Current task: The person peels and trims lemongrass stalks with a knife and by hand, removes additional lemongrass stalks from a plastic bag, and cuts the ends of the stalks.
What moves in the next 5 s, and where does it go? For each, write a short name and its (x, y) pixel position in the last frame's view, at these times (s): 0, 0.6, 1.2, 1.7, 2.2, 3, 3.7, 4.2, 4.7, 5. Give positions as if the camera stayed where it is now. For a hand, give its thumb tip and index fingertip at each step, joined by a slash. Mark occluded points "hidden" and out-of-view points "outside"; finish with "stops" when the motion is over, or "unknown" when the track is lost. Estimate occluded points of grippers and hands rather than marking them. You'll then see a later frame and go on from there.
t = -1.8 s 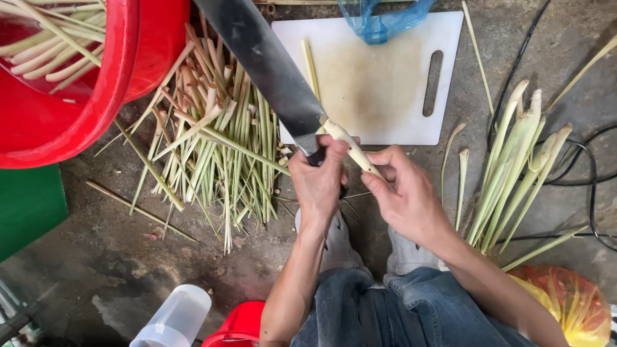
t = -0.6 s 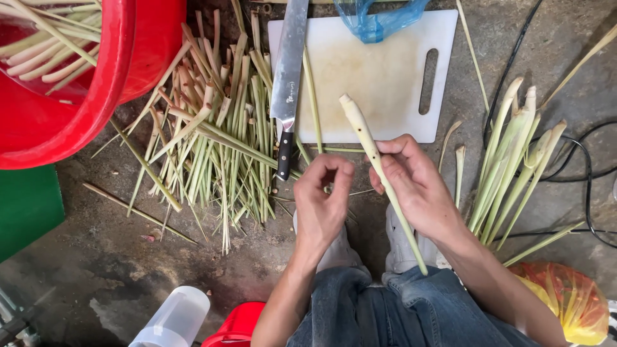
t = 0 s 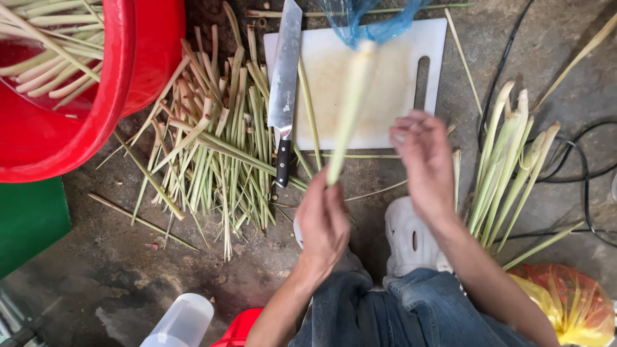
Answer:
large kitchen knife with black handle: (283, 92) (283, 92) (283, 92) (283, 92) (278, 87) (269, 181) (320, 120) (319, 114) (330, 117) (311, 131)
pale lemongrass stalk with dark spots: (348, 120) (359, 137) (401, 130) (30, 88) (35, 71) (43, 44) stops
slender curved lemongrass stalk: (487, 154) (487, 154) (487, 154) (487, 154) (480, 157) (492, 146) (429, 151) (431, 140) (431, 152) (410, 161)
left hand: (334, 189)/(337, 173) (337, 180)/(336, 171) (362, 175)/(356, 162) (91, 141)/(70, 122) (290, 164)/(270, 149) (267, 230)/(269, 221) (313, 172)/(311, 175) (311, 170)/(313, 171) (313, 167)/(308, 171) (298, 178)/(294, 186)
right hand: (406, 138)/(411, 118) (423, 133)/(407, 147) (387, 144)/(384, 130) (389, 170)/(392, 143) (471, 165)/(491, 163) (494, 137)/(502, 131) (369, 143)/(368, 135) (371, 136)/(366, 129) (370, 140)/(373, 136) (356, 149)/(360, 146)

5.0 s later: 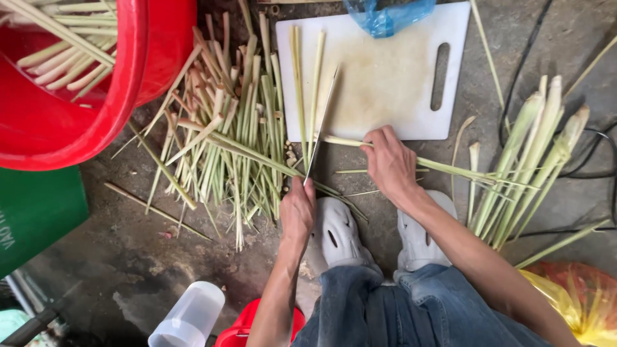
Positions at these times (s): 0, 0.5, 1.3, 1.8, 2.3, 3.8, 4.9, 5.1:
large kitchen knife with black handle: (321, 130) (318, 127) (275, 87) (200, 64) (319, 69) (219, 73) (383, 114) (389, 116)
slender curved lemongrass stalk: (424, 163) (419, 156) (378, 191) (398, 186) (378, 185) (433, 120) (455, 178) (457, 182)
left hand: (308, 178)/(304, 186) (306, 179)/(307, 185) (340, 157)/(351, 158) (237, 104)/(232, 101) (351, 137)/(351, 125) (235, 99)/(223, 93) (428, 190)/(424, 180) (419, 206)/(414, 188)
right hand: (367, 149)/(371, 146) (368, 140)/(371, 138) (364, 163)/(364, 171) (381, 134)/(359, 136) (365, 148)/(364, 156) (443, 77)/(428, 77) (467, 299)/(458, 291) (464, 309)/(447, 286)

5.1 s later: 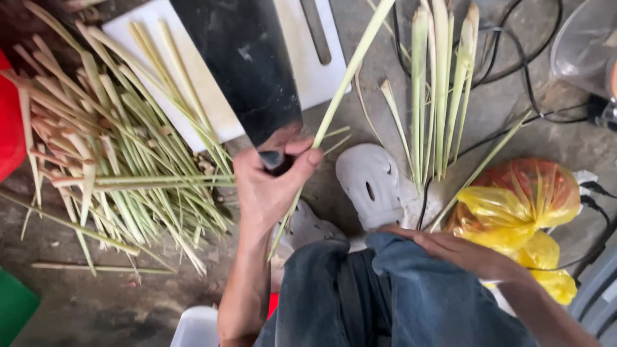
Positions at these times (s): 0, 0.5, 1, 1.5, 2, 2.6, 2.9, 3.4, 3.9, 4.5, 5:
large kitchen knife with black handle: (246, 72) (320, 66) outside outside (156, 178) (200, 94) (197, 102) (158, 133) (194, 91) (206, 91) (101, 88)
slender curved lemongrass stalk: (326, 120) (371, 78) outside outside stops
thick green lemongrass stalk: (418, 92) (418, 92) (428, 88) (329, 89) (347, 85) (332, 76) (325, 82) (314, 88) (317, 88) (318, 98) (268, 135)
left hand: (316, 157)/(306, 140) (331, 152)/(317, 133) outside (21, 251)/(55, 232) (171, 217)/(191, 214) (220, 160)/(224, 153) (223, 163)/(233, 162) (196, 196)/(217, 193) (218, 150)/(228, 157) (215, 151)/(229, 158) (220, 117)/(206, 115)
right hand: (407, 235)/(388, 219) (403, 214)/(403, 218) (416, 74)/(435, 62) (308, 82)/(304, 72) (293, 83)/(280, 66) (274, 100)/(259, 88) (270, 103)/(255, 92) (261, 105)/(246, 94) (261, 104)/(247, 95) (256, 109)/(242, 95) (246, 138)/(242, 120)

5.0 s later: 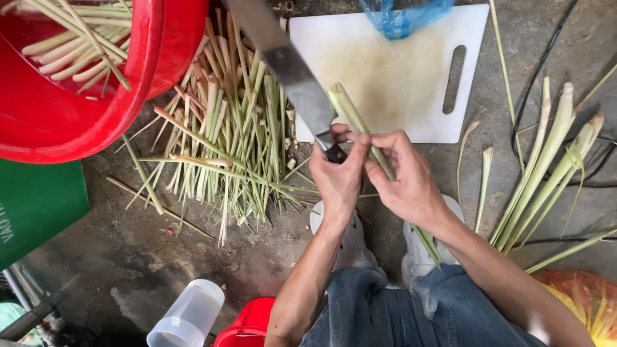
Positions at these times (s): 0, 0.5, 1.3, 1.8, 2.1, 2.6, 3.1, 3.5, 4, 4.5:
large kitchen knife with black handle: (289, 72) (224, 58) (257, 78) (309, 50) (276, 48) (358, 130) (382, 132) (397, 133) (281, 145) (339, 115)
thick green lemongrass stalk: (383, 164) (392, 154) (365, 294) outside (364, 296) (389, 283) (245, 197) (115, 119) outside outside
pale green lemongrass stalk: (540, 162) (540, 162) (540, 162) (540, 162) (540, 162) (540, 162) (597, 187) (581, 188) (443, 176) (435, 173)
left hand: (364, 134)/(349, 126) (257, 107)/(240, 101) (334, 164)/(345, 166) (334, 167)/(323, 166) (267, 151)/(252, 137) (374, 214)/(362, 212) (61, 145)/(97, 141) (368, 196)/(365, 189) (287, 193)/(296, 197) (333, 172)/(333, 174)
right hand: (371, 159)/(376, 143) (387, 145)/(376, 133) (357, 187)/(345, 177) (348, 189)/(341, 185) (372, 156)/(354, 150) (401, 133)/(375, 113) (553, 170)/(582, 161) (584, 173)/(603, 171) (401, 163)/(404, 150) (393, 148)/(400, 143)

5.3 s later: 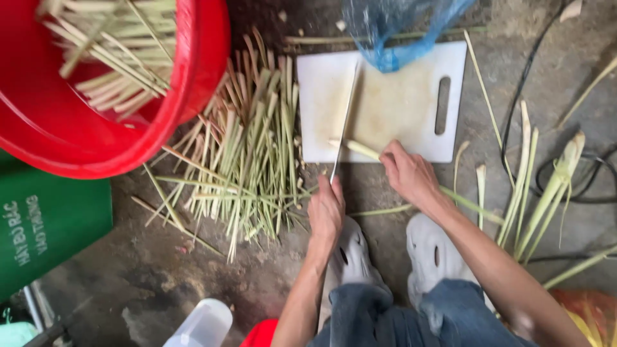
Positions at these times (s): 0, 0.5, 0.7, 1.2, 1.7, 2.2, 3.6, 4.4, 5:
large kitchen knife with black handle: (344, 130) (278, 114) (309, 83) (302, 79) (320, 83) (298, 85) (342, 83) (311, 86) (200, 79)
pale green lemongrass stalk: (419, 180) (399, 178) (392, 191) (395, 197) (396, 196) (396, 196) (393, 196) (382, 187) (405, 196)
left hand: (334, 181)/(329, 184) (321, 185)/(312, 170) (360, 152)/(356, 134) (379, 164)/(383, 162) (374, 161)/(376, 144) (371, 168)/(375, 161) (381, 160)/(382, 149) (368, 153)/(367, 162) (249, 134)/(247, 147)
right hand: (385, 158)/(389, 156) (385, 173)/(381, 174) (380, 186)/(379, 189) (388, 186)/(392, 187) (393, 166)/(377, 182) (395, 171)/(387, 185) (377, 173)/(380, 178) (369, 182)/(377, 178) (402, 145)/(379, 156)

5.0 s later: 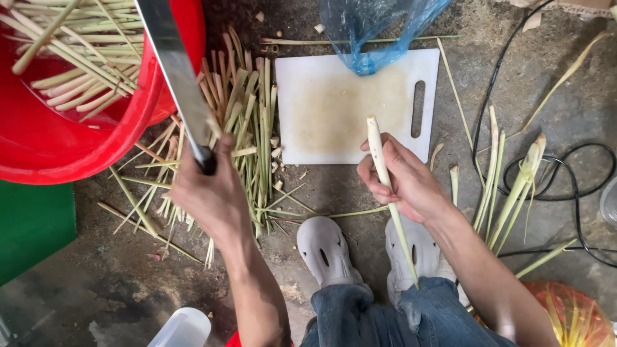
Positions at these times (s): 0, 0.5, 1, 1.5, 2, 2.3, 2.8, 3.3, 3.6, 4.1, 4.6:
large kitchen knife with black handle: (178, 77) (319, 139) (341, 136) (360, 134) (359, 115) (215, 138) (270, 91) (267, 93) (302, 115) (312, 134) (255, 122)
pale green lemongrass stalk: (389, 193) (355, 188) hidden hidden hidden hidden (65, 50) stops
thin green lemongrass stalk: (496, 188) (496, 188) (496, 188) (518, 202) (394, 167) hidden hidden hidden hidden hidden hidden
thin pale lemongrass stalk: (492, 173) (492, 173) (492, 173) (530, 170) (423, 149) (413, 159) (378, 183) (392, 177) (392, 170) (386, 171) (367, 177)
left hand: (231, 134)/(229, 147) (358, 210)/(351, 216) (121, 156)/(120, 149) (362, 203)/(360, 206) (375, 189)/(370, 186) (246, 187)/(236, 187) (322, 147)/(325, 154) (312, 150)/(321, 147) (299, 177)/(312, 185) (302, 184)/(304, 191) (307, 174)/(307, 168)
right hand: (386, 143)/(364, 154) (374, 135)/(367, 136) (470, 177)/(489, 170) (515, 176)/(507, 176) (420, 152)/(409, 147) (398, 153)/(397, 155) (378, 186)/(372, 188) (394, 177)/(391, 182) (374, 160)/(374, 164) (360, 156)/(360, 160) (359, 170)/(356, 178)

